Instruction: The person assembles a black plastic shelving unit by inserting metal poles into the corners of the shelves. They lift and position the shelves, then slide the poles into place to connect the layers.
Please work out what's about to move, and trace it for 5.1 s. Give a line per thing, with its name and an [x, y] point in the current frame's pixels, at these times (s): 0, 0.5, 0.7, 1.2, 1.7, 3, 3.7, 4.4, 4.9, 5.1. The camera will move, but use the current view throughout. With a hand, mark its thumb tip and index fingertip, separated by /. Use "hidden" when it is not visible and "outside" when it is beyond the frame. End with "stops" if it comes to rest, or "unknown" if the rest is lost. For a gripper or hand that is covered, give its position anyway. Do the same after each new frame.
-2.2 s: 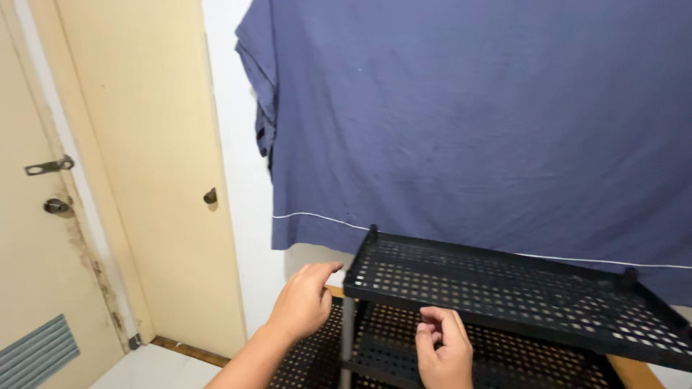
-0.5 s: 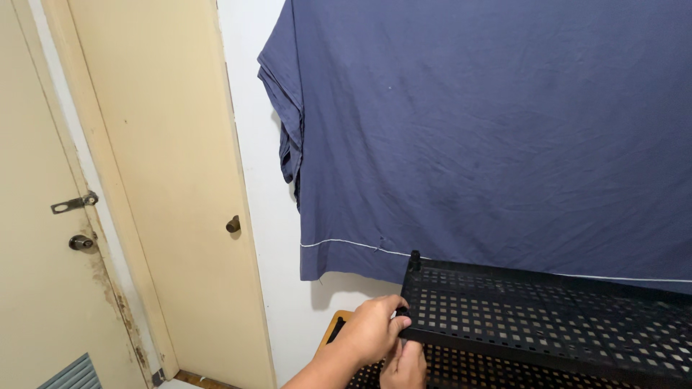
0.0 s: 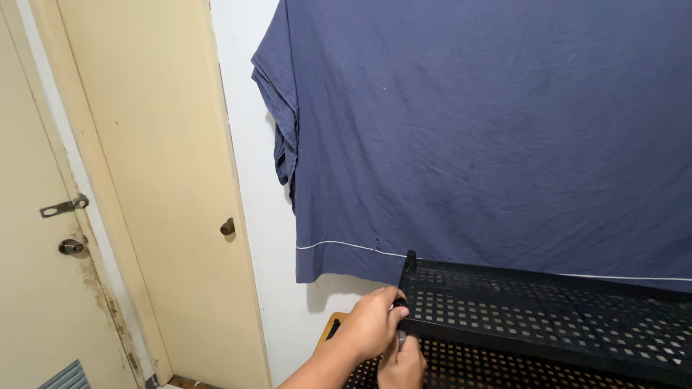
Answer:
black perforated plastic shelf: [551, 314] [558, 315] [567, 318] [569, 321] [569, 321] [614, 317] [627, 317] [552, 317] [553, 317] [540, 312]
left hand: [404, 307]/[401, 300] [403, 309]/[401, 293] [403, 310]/[402, 291] [489, 343]/[488, 318] outside/[643, 375] outside outside outside outside outside
right hand: [393, 330]/[402, 317] [393, 332]/[405, 317] [401, 343]/[417, 329] [515, 370]/[513, 363] outside outside outside [690, 311]/[666, 298] outside/[684, 302] [682, 304]/[666, 311]

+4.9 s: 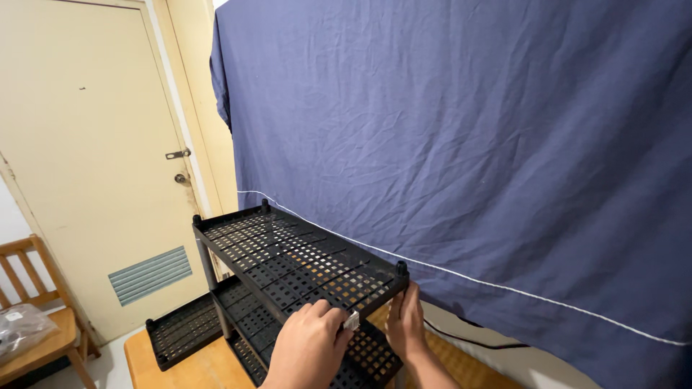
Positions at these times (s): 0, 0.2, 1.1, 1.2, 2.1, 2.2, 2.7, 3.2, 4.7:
left hand: [350, 331]/[344, 322] [350, 333]/[341, 326] [343, 337]/[341, 326] [343, 340]/[341, 326] [305, 351]/[300, 307] [273, 343]/[269, 303] [110, 336]/[124, 308] [46, 311]/[58, 292] [136, 217]/[149, 209]
right hand: [399, 286]/[397, 282] [400, 285]/[395, 289] [401, 284]/[398, 284] [403, 283]/[398, 277] [404, 303]/[419, 284] [402, 299]/[416, 282] [272, 286]/[279, 272] [160, 284]/[165, 276] [166, 229]/[175, 219]

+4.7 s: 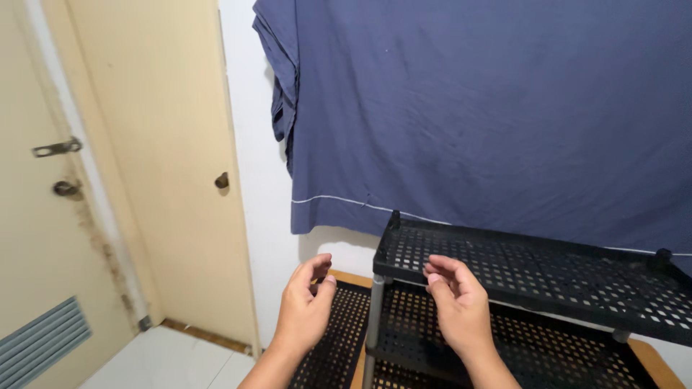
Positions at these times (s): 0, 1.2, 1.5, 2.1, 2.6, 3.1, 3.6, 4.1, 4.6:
black perforated plastic shelf: [530, 273] [530, 273] [530, 273] [530, 273] [530, 273] [528, 271] [532, 278] [531, 269] [481, 242]
left hand: [330, 276]/[329, 257] [313, 225]/[321, 212] [314, 219]/[324, 209] [343, 208]/[349, 200] [366, 239]/[379, 223] [385, 241]/[395, 237] [385, 246]/[391, 247] [382, 232]/[391, 234] [379, 233]/[389, 232]
right hand: [432, 277]/[430, 260] [380, 251]/[386, 240] [368, 257]/[376, 248] [372, 252]/[380, 248] [403, 256]/[410, 254] [416, 282]/[423, 282] [419, 293]/[426, 293] [424, 305]/[434, 306] [450, 326]/[463, 331]

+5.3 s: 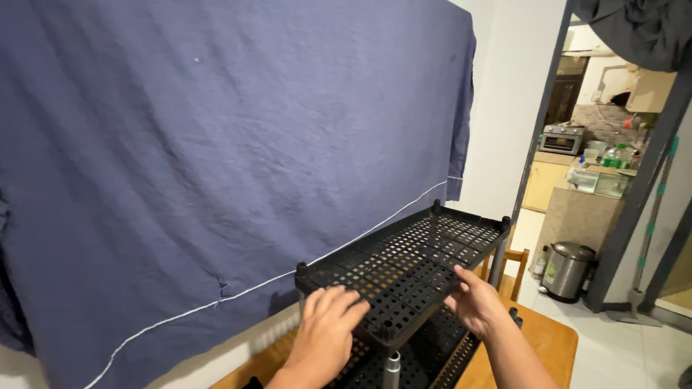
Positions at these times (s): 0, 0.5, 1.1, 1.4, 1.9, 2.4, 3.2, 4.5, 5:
black perforated plastic shelf: [413, 261] [412, 264] [408, 262] [410, 261] [440, 258] [454, 255] [446, 253] [473, 198] [428, 206]
left hand: [344, 329]/[365, 304] [347, 309]/[348, 299] [344, 307]/[346, 298] [342, 309]/[346, 302] [324, 308]/[334, 305] [320, 323]/[333, 319] [334, 331]/[339, 331] [390, 234]/[381, 218] [455, 198]/[439, 192]
right hand: [458, 267]/[446, 271] [457, 268]/[449, 273] [455, 266]/[446, 270] [469, 269]/[454, 276] [537, 256]/[528, 263] [515, 216]/[505, 221] [485, 217]/[474, 221] [504, 198]/[490, 195] [476, 261]/[463, 255]

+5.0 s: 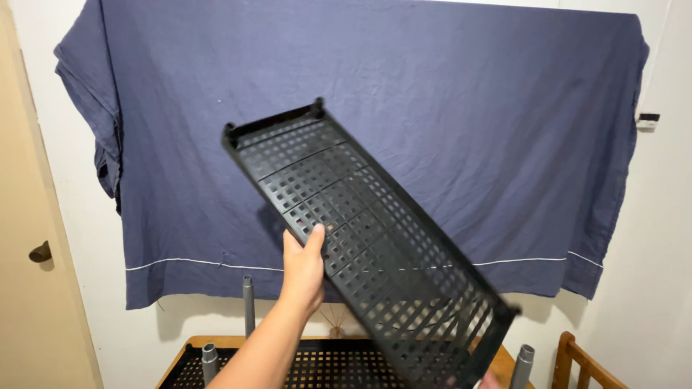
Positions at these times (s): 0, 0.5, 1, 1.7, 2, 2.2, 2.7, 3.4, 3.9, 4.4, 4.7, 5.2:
black perforated plastic shelf: [362, 240] [376, 280] [384, 281] [422, 216] [398, 205] [384, 239] [378, 269] [380, 272] [383, 219] [371, 259] [372, 275] [371, 286]
left hand: [315, 225]/[310, 216] [322, 258]/[332, 253] [332, 260]/[343, 259] [438, 304]/[395, 261] [412, 300]/[385, 263] [371, 306]/[362, 274] [323, 325]/[336, 301] [316, 311]/[331, 304] [406, 328]/[367, 289] [328, 346]/[337, 310] [311, 360]/[326, 325] [312, 363]/[326, 338]

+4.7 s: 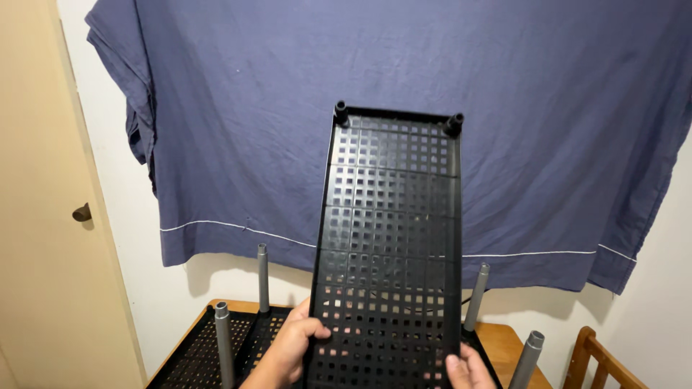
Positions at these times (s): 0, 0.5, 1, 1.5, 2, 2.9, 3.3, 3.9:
black perforated plastic shelf: [389, 254] [388, 265] [393, 264] [381, 275] [269, 262] [166, 302] [172, 342] [184, 386]
left hand: [323, 333]/[339, 301] [325, 335]/[339, 313] [331, 320]/[340, 306] [324, 332]/[331, 315] [181, 313]/[201, 296] [47, 383]/[58, 360] outside/[89, 386] outside
right hand: [455, 358]/[452, 346] [448, 361]/[448, 351] [486, 279]/[480, 265] [470, 275]/[460, 265] [344, 304]/[337, 299] [223, 375]/[235, 359] outside/[224, 388] outside

